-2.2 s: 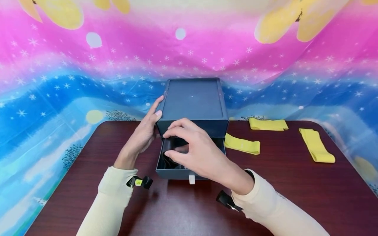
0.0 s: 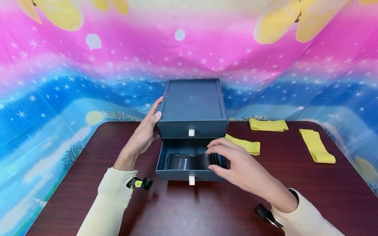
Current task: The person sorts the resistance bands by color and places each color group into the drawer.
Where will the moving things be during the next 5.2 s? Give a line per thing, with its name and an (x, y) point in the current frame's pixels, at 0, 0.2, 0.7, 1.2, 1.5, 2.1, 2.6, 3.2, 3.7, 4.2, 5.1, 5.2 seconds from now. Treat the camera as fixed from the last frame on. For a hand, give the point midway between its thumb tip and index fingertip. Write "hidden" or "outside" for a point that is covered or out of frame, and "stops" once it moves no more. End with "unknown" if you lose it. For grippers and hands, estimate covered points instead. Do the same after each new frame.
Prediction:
black resistance band: (192, 161) (192, 162) (192, 162) (192, 162) (192, 162) (196, 149) hidden hidden hidden hidden hidden hidden
dark blue drawer with white tab: (191, 170) (191, 170) (191, 170) (191, 170) (193, 171) (189, 157) (189, 148) (188, 145) (192, 145) stops
right hand: (209, 162) (209, 165) (202, 181) (194, 188) (190, 187) (190, 169) (191, 154) (192, 151) (199, 156) (193, 162) (192, 172) (192, 177)

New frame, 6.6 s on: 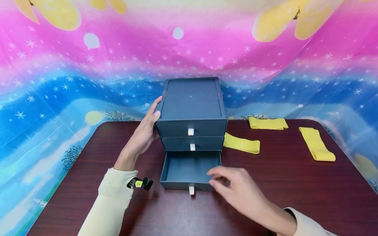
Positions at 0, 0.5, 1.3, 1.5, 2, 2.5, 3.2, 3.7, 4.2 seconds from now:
yellow resistance band: (242, 144) (242, 144) (242, 144) (242, 144) (241, 144) (245, 145) (221, 154) (181, 165) (171, 165)
right hand: (210, 180) (252, 147) (255, 146) (255, 146) (254, 142) (253, 139) (223, 150) (184, 161) (170, 161)

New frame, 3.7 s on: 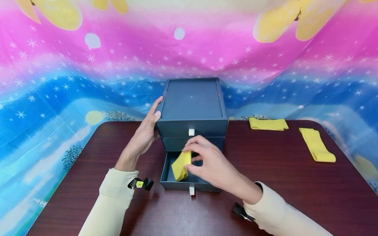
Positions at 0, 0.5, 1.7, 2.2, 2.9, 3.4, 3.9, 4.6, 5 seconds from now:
yellow resistance band: (181, 165) (171, 165) (196, 173) stops
right hand: (185, 161) (170, 161) (208, 172) (225, 164) (285, 150) (315, 148) (323, 152) unknown

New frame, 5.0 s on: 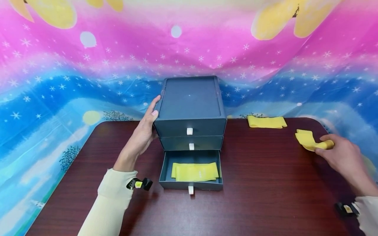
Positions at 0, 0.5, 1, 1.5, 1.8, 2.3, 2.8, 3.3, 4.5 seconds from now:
yellow resistance band: (311, 142) (298, 142) (280, 147) (253, 147) (234, 146) (201, 155) (175, 160) (166, 161) (193, 172)
right hand: (325, 145) (307, 134) (287, 136) (261, 140) (239, 142) (201, 151) (173, 157) (165, 158) (211, 169)

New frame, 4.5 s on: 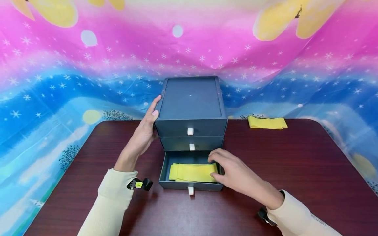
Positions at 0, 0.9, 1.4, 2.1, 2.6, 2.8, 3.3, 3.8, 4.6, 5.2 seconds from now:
yellow resistance band: (268, 123) (268, 123) (268, 123) (260, 122) (257, 121) (256, 121) (255, 121) (257, 124) (251, 127) (244, 139)
right hand: (211, 170) (248, 136) (252, 129) (253, 121) (252, 121) (252, 121) (252, 121) (254, 118) (257, 119) (252, 136)

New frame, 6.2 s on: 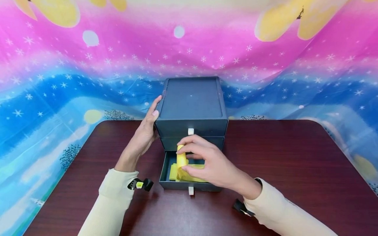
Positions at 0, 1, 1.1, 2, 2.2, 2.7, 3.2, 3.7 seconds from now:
yellow resistance band: (181, 161) (179, 171) (182, 171) (191, 173) stops
right hand: (181, 162) (186, 173) (190, 173) (209, 175) (208, 177) (204, 184) (197, 194) (193, 196)

